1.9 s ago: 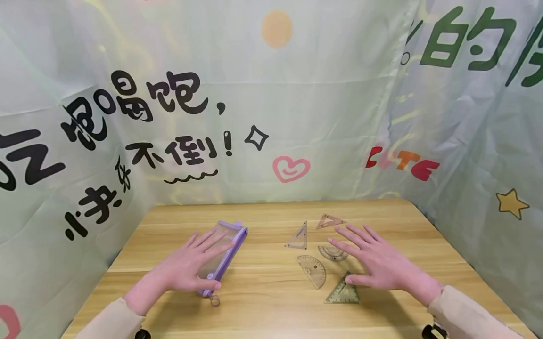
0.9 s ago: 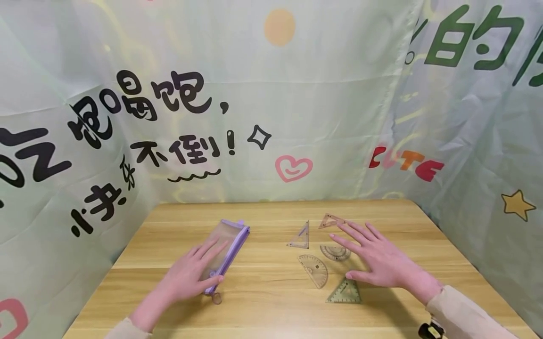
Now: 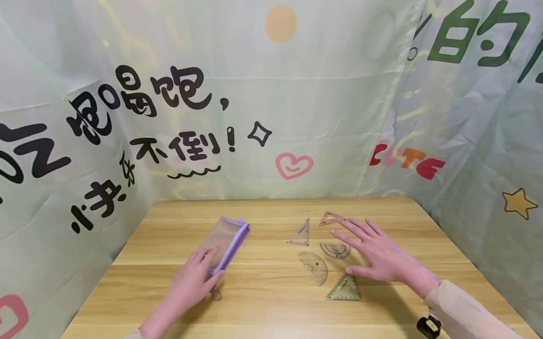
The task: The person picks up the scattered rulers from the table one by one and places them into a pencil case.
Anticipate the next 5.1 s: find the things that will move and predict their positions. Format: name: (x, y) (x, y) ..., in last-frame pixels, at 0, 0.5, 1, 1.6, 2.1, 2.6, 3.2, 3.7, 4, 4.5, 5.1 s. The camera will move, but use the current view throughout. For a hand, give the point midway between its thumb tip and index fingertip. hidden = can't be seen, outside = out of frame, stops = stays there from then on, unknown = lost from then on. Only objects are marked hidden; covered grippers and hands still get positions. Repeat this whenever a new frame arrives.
left hand: (225, 260) (227, 262) (226, 267) (219, 269) (216, 273) (213, 274) (212, 271) (210, 266) stops
right hand: (344, 253) (343, 252) (344, 250) (350, 242) (352, 240) (353, 238) (355, 234) (359, 233) (362, 230) (371, 232) (378, 238)

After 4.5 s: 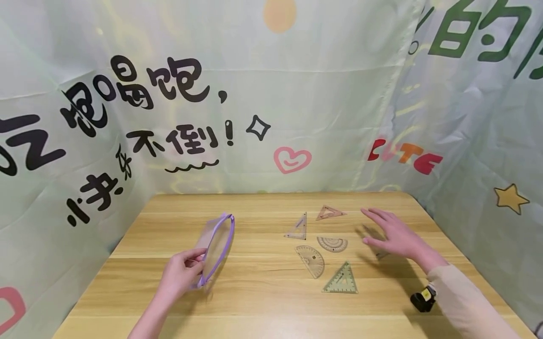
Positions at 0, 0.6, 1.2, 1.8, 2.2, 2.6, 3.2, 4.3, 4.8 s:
right hand: (368, 227) (374, 233) (378, 238) (379, 246) (381, 249) stops

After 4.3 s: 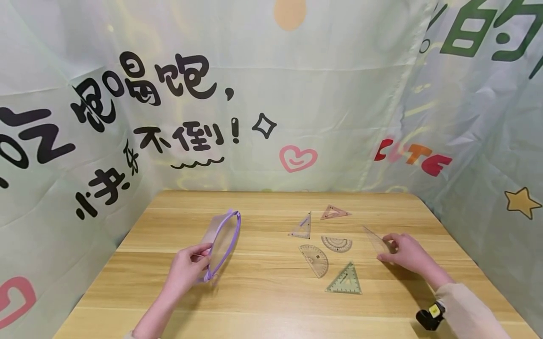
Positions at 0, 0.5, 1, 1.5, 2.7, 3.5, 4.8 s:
clear colorless ruler: (378, 243) (378, 243) (377, 242) (379, 241) (365, 234) (347, 229) (324, 217)
right hand: (387, 251) (388, 250) (387, 250) (387, 247) (373, 232) (360, 228) (340, 214)

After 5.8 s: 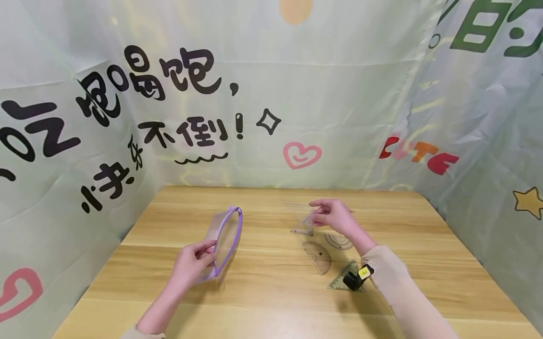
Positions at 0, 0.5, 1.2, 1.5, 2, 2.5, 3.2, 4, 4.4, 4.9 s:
clear colorless ruler: (301, 212) (293, 211) (282, 213) (276, 215) (267, 219) (257, 222) (246, 227) (235, 232) (232, 234) hidden
right hand: (315, 210) (307, 209) (296, 212) (290, 213) (281, 218) (273, 221) (261, 223) (248, 230) stops

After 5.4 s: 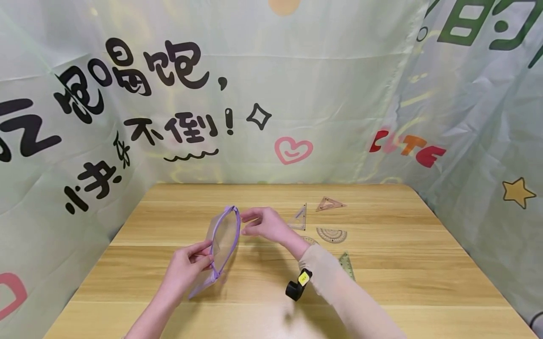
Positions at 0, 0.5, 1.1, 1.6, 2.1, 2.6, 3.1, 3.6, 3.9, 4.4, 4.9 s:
right hand: (244, 225) (252, 221) (260, 219) (268, 217) (276, 217) (284, 216) (294, 217) (308, 220) (315, 222) (323, 224) (330, 227)

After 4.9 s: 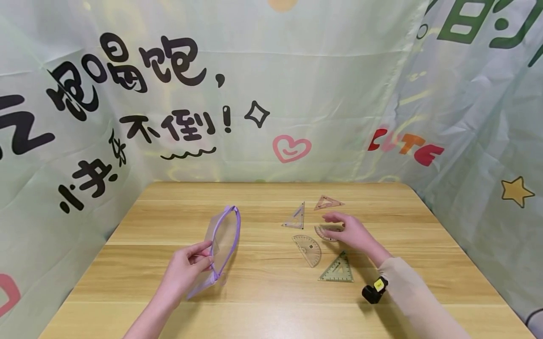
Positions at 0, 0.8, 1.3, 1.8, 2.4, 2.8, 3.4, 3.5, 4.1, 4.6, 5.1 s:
small clear protractor: (329, 234) (329, 234) (329, 234) (329, 233) (329, 232) (329, 233) (329, 231) (329, 231) (327, 230) (321, 229) (312, 223)
right hand: (329, 226) (333, 231) (335, 235) (337, 235) (336, 236) (337, 236) (337, 234) (336, 233) (336, 230) (333, 226) (324, 219)

